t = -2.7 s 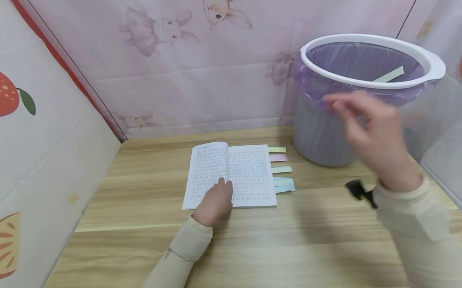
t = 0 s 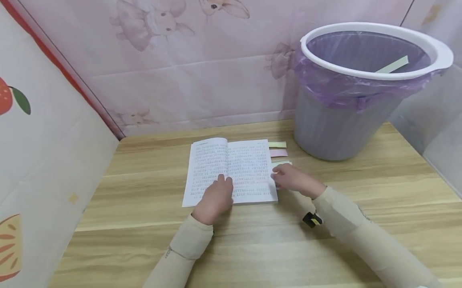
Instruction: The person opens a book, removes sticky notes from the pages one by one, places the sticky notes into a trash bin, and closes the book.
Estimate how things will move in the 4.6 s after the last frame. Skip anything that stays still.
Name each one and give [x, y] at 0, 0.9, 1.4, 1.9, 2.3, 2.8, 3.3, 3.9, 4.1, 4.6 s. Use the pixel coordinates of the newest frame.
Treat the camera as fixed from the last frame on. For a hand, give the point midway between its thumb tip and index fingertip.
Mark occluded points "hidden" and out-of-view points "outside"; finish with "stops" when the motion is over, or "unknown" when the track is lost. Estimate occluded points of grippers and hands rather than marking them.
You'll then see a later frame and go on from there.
blue sticky note strip: [285, 184] [285, 184] [285, 184] [285, 184] [275, 185] [274, 185] [275, 184] [274, 180] [277, 170] [372, 47]
left hand: [226, 192] [228, 209] unknown
right hand: [268, 174] [236, 179] [215, 191] [218, 181] [269, 183] [276, 186] [276, 184] [274, 179] [275, 167] [377, 42]

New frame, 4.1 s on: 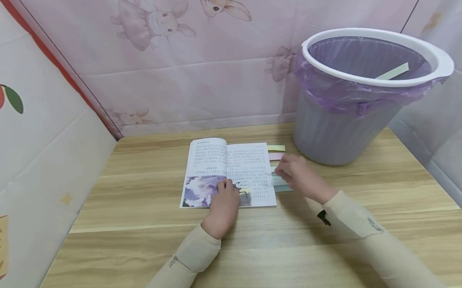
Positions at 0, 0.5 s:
blue sticky note strip: [276, 174] [375, 53]
right hand: [274, 171] [379, 48]

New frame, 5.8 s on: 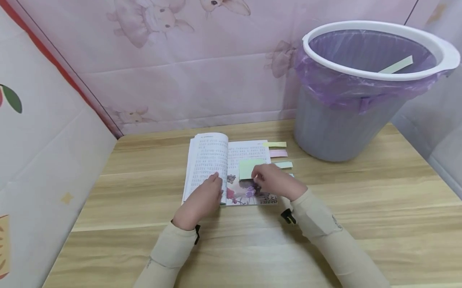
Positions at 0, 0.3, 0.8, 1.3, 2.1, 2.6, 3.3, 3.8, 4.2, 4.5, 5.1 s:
green square sticky note: [251, 169] [250, 169] [247, 167] [250, 162] [254, 157] [258, 151] [282, 103] [363, 56] hidden hidden hidden
right hand: [249, 180] [251, 173] [247, 165] [253, 162] [259, 157] [262, 151] [288, 104] [375, 55] [326, 80] [284, 115] [269, 143]

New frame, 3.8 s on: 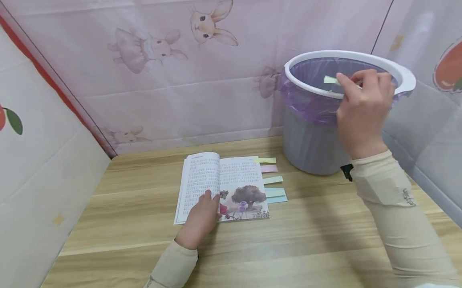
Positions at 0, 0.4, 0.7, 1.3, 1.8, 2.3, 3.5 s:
yellow sticky note strip: [266, 160] [266, 160] [266, 160] [258, 160] [256, 157] [258, 152] [277, 103]
right hand: [343, 79] [304, 100] [270, 131] [259, 158] [256, 161] [258, 159] [280, 105]

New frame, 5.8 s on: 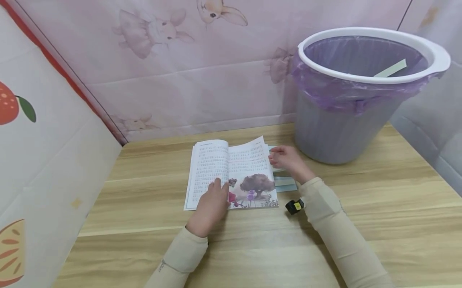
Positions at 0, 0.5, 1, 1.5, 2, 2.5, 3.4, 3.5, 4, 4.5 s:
left hand: [225, 194] [225, 194] [225, 194] [229, 201] [201, 193] [218, 194] [222, 197] stops
right hand: [268, 153] [266, 155] [265, 155] [238, 176] [218, 200] [216, 206] [244, 195] [249, 193] [247, 185] [247, 181]

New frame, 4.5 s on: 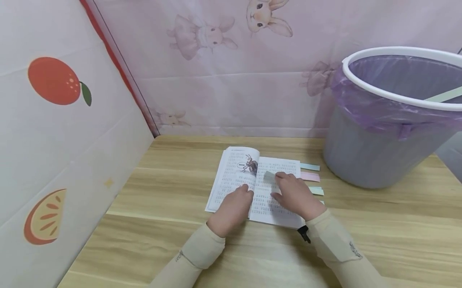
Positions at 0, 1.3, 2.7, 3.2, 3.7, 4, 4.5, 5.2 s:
pale mint square sticky note: [271, 178] [285, 165] [386, 67] [417, 74] hidden hidden hidden hidden
right hand: [271, 188] [288, 170] [366, 105] [400, 95] [385, 104] [315, 177] [311, 199] [313, 192]

